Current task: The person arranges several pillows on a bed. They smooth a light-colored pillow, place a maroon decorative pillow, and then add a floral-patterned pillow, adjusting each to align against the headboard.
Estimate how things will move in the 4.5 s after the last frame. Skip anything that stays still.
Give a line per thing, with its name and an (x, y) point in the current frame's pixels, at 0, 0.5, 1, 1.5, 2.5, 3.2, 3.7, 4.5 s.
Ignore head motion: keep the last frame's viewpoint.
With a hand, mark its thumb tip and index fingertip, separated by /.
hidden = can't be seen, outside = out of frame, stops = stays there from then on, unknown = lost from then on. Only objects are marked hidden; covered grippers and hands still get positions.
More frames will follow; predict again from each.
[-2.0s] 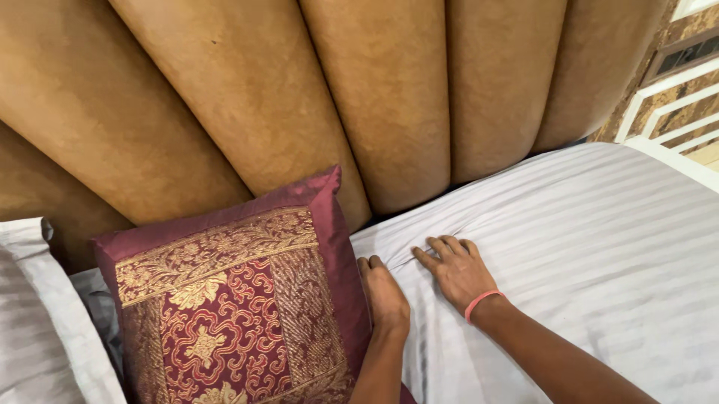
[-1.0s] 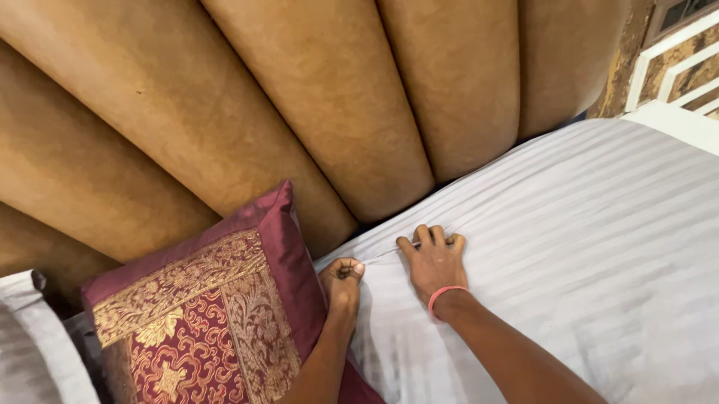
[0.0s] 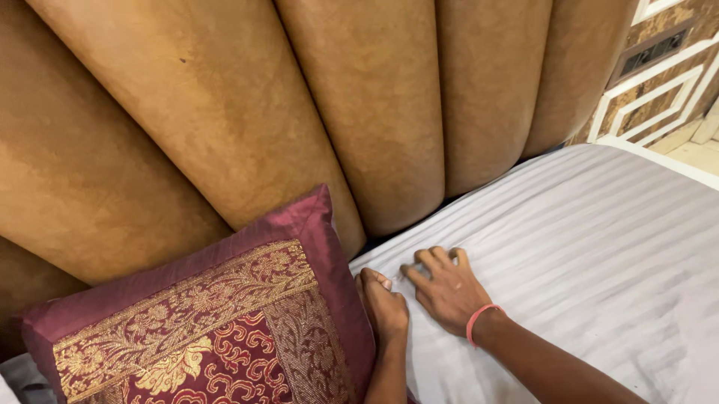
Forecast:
light gray striped bedsheet: (556, 301) (556, 299) (550, 288) (560, 285) (555, 286) (562, 284) (560, 286) (579, 299)
left hand: (388, 293)/(383, 284) (388, 275)/(384, 259) (396, 258)/(388, 247) (386, 243)/(383, 240) (407, 240)/(400, 245) (399, 240)/(395, 249) (403, 246)/(396, 248) (426, 312)/(404, 281)
right hand: (417, 289)/(406, 270) (421, 279)/(420, 257) (421, 276)/(417, 246) (420, 276)/(418, 243) (424, 275)/(418, 241) (424, 275)/(422, 243) (424, 276)/(422, 241) (415, 272)/(420, 237)

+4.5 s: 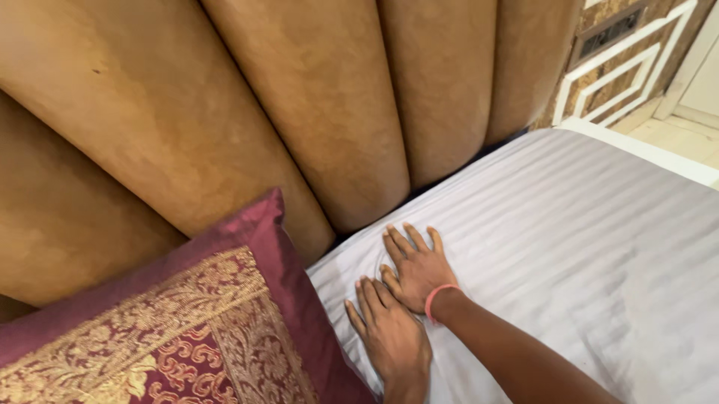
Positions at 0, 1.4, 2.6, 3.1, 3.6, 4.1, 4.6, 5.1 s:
floral quilted pillow: hidden hidden hidden hidden hidden hidden outside (647, 330)
light gray striped bedsheet: (534, 286) outside hidden hidden hidden hidden hidden hidden
left hand: (398, 308)/(375, 279) (507, 336)/(506, 300) unknown
right hand: (385, 269)/(390, 234) outside/(561, 373) unknown

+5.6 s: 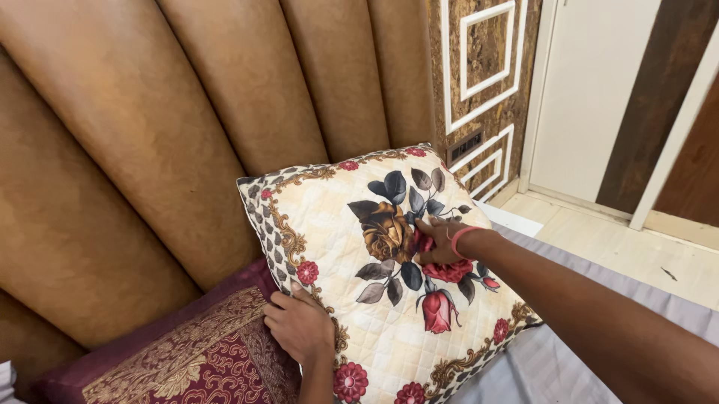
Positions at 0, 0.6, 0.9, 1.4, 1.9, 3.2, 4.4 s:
floral quilted pillow: (393, 269) (386, 271) (390, 292) (391, 305) (391, 305) (385, 254) (389, 252)
maroon and gold pillow: (197, 370) (197, 370) (197, 370) outside outside (200, 321) (200, 321)
left hand: (297, 284)/(287, 301) (309, 296)/(280, 292) (303, 320)/(280, 306) (211, 377)/(186, 344) outside/(157, 361) (324, 241)/(274, 237) (330, 257)/(285, 246)
right hand: (413, 257)/(419, 218) (415, 265)/(418, 239) (357, 252)/(356, 225) (225, 352)/(218, 309) (202, 388)/(189, 346) (356, 222)/(361, 191) (365, 233)/(363, 203)

